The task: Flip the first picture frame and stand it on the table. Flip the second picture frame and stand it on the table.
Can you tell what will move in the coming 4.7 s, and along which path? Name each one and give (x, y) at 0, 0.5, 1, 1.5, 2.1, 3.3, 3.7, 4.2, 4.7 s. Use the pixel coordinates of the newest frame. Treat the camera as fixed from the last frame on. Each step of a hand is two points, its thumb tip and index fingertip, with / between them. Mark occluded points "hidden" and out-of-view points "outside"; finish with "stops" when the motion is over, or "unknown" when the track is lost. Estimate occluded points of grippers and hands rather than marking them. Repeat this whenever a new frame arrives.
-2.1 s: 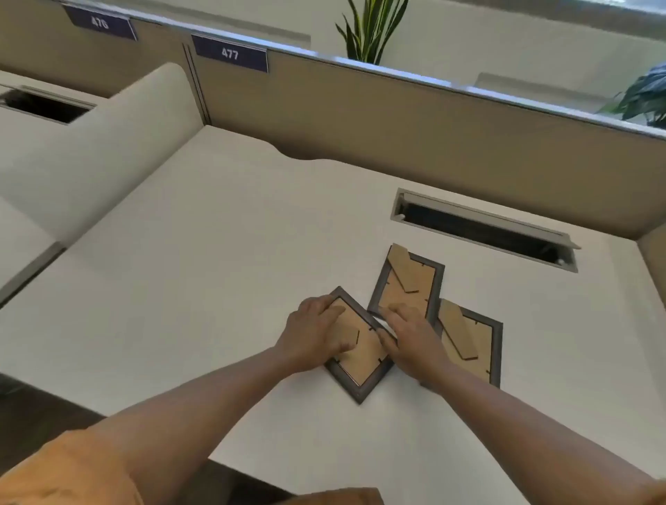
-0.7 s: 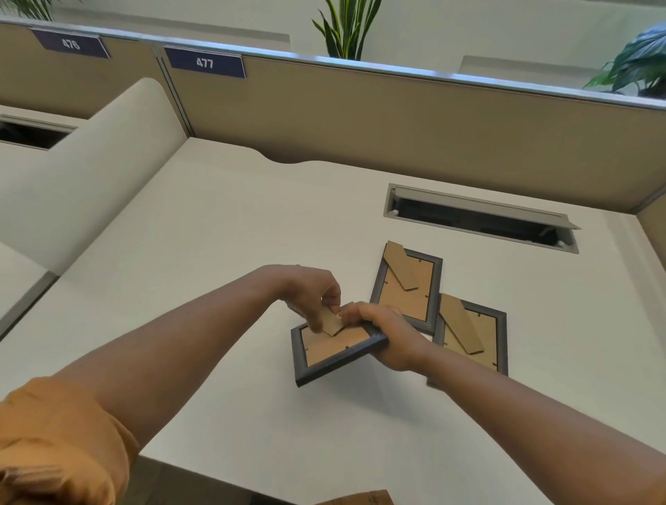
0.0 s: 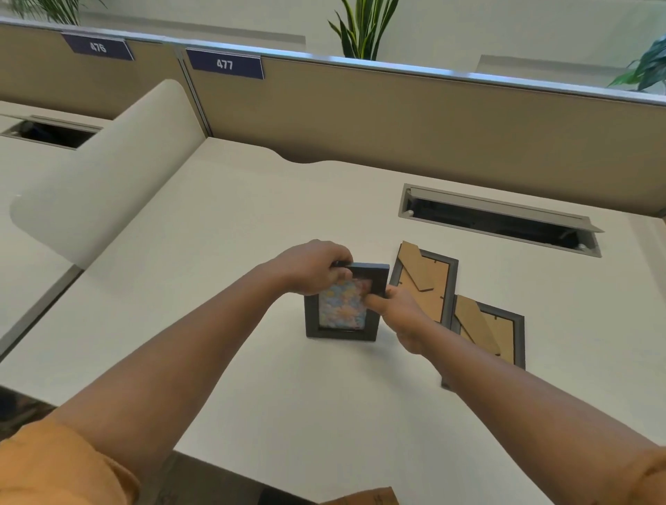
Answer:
black picture frame with flower print: (344, 303) (320, 296) stops
brown picture frame with birthday print: (423, 288) (423, 288) (423, 288) (425, 286) (423, 285) (421, 298) (426, 293) (425, 303) (418, 303)
left hand: (350, 268)/(348, 267) (319, 261)/(324, 260) (331, 259)/(334, 249) (409, 308)/(413, 292) (392, 298)/(389, 291) (411, 274)/(414, 275) (427, 260)/(422, 263) (424, 262)/(430, 261) (411, 264)/(419, 260)
right hand: (363, 300)/(358, 295) (342, 311)/(335, 294) (342, 316)/(338, 291) (430, 323)/(432, 303) (445, 340)/(438, 311) (436, 317)/(427, 287) (448, 315)/(431, 292) (441, 305)/(434, 295) (434, 307)/(427, 294)

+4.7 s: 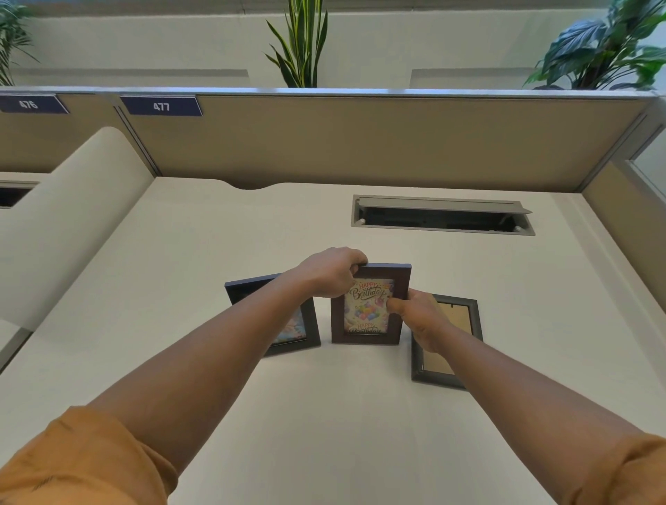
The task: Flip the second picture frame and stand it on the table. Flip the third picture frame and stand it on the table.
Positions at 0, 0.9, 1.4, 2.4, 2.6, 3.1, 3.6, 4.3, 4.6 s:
brown picture frame with donut print: (447, 340) (447, 340) (446, 340) (446, 340) (460, 327) (464, 324) (463, 322) (461, 320) (475, 317)
left hand: (356, 269)/(365, 264) (378, 260)/(386, 248) (445, 348)/(443, 335) (445, 313)/(443, 307) (478, 309)/(463, 302) (485, 291)/(474, 289) (445, 288)/(477, 266) (444, 291)/(461, 256) (389, 294)/(389, 240)
right hand: (387, 306)/(380, 295) (399, 310)/(390, 296) (468, 352)/(463, 337) (470, 364)/(462, 325) (480, 338)/(471, 317) (487, 330)/(481, 316) (487, 326)/(481, 311) (474, 312)/(486, 274) (416, 304)/(419, 268)

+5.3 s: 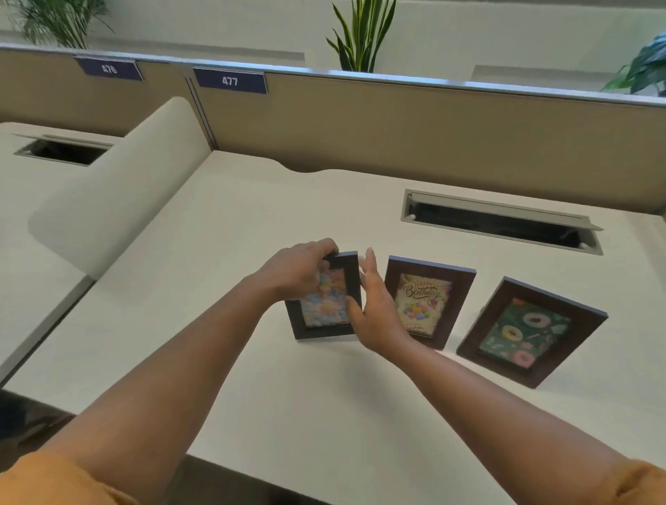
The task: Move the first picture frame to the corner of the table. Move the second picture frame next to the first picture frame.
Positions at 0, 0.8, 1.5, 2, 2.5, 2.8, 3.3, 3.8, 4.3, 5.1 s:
black picture frame with flower print: (325, 298) (293, 238) (250, 188) (243, 186) (240, 186) stops
left hand: (324, 260)/(334, 258) (252, 214)/(278, 218) (217, 175)/(237, 177) (210, 175)/(231, 175) (208, 177)/(229, 176) (208, 178)/(229, 177) (202, 187)/(225, 191) (270, 265)/(270, 255) (330, 336)/(342, 312) (375, 317)/(382, 304)
right hand: (345, 300)/(358, 256) (309, 239)/(307, 227) (264, 191)/(259, 184) (255, 187)/(251, 180) (253, 186)/(250, 180) (253, 186)/(250, 180) (255, 192)/(255, 181) (290, 259)/(289, 246) (348, 358)/(341, 340) (429, 333)/(454, 315)

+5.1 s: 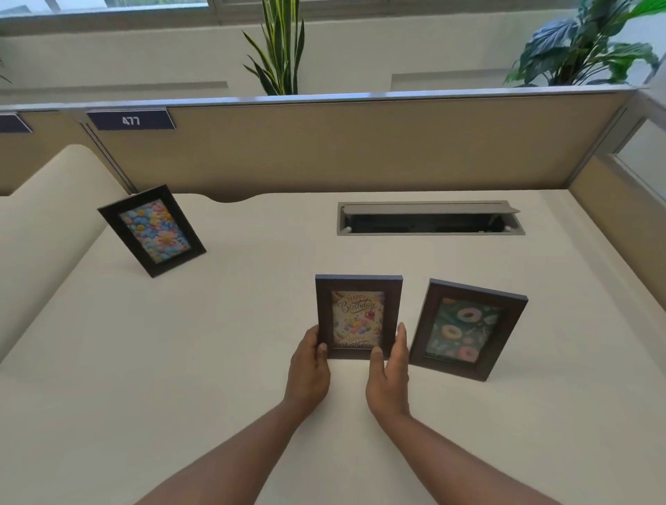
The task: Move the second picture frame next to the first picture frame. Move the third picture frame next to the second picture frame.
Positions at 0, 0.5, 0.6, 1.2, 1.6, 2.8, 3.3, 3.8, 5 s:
brown picture frame with birthday print: (358, 318) (344, 309) (336, 302) (262, 263) (237, 225) (221, 209) stops
brown picture frame with donut print: (464, 330) (464, 330) (464, 330) (464, 330) (464, 330) (464, 330) (464, 330) (464, 330) (452, 320)
left hand: (319, 344)/(325, 328) (307, 326)/(311, 315) (300, 320)/(304, 311) (209, 235)/(249, 244) (192, 204)/(197, 205) (190, 198)/(181, 172) (263, 279)/(261, 266) (330, 334)/(333, 312) (423, 330)/(425, 319)
right hand: (376, 350)/(397, 325) (356, 322)/(363, 317) (345, 320)/(352, 309) (276, 281)/(271, 263) (253, 241)/(245, 226) (235, 222)/(239, 206) (274, 278)/(284, 260) (338, 353)/(338, 333) (470, 337)/(482, 331)

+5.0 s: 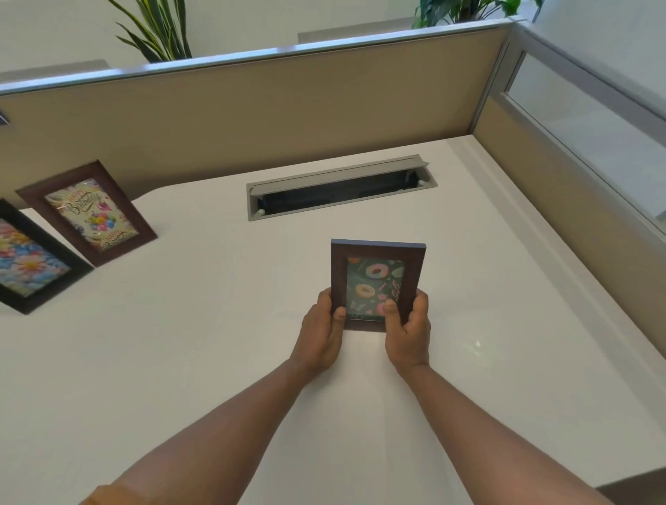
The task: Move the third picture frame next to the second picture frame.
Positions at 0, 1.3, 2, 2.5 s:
brown picture frame with donut print: (375, 287) (191, 220) (175, 187) (173, 187)
left hand: (341, 306)/(343, 294) (171, 225)/(136, 183) (124, 159)/(126, 153) (122, 165)/(120, 151)
right hand: (389, 302)/(400, 293) (203, 233)/(201, 218) (192, 203)/(186, 189) (189, 201)/(185, 188)

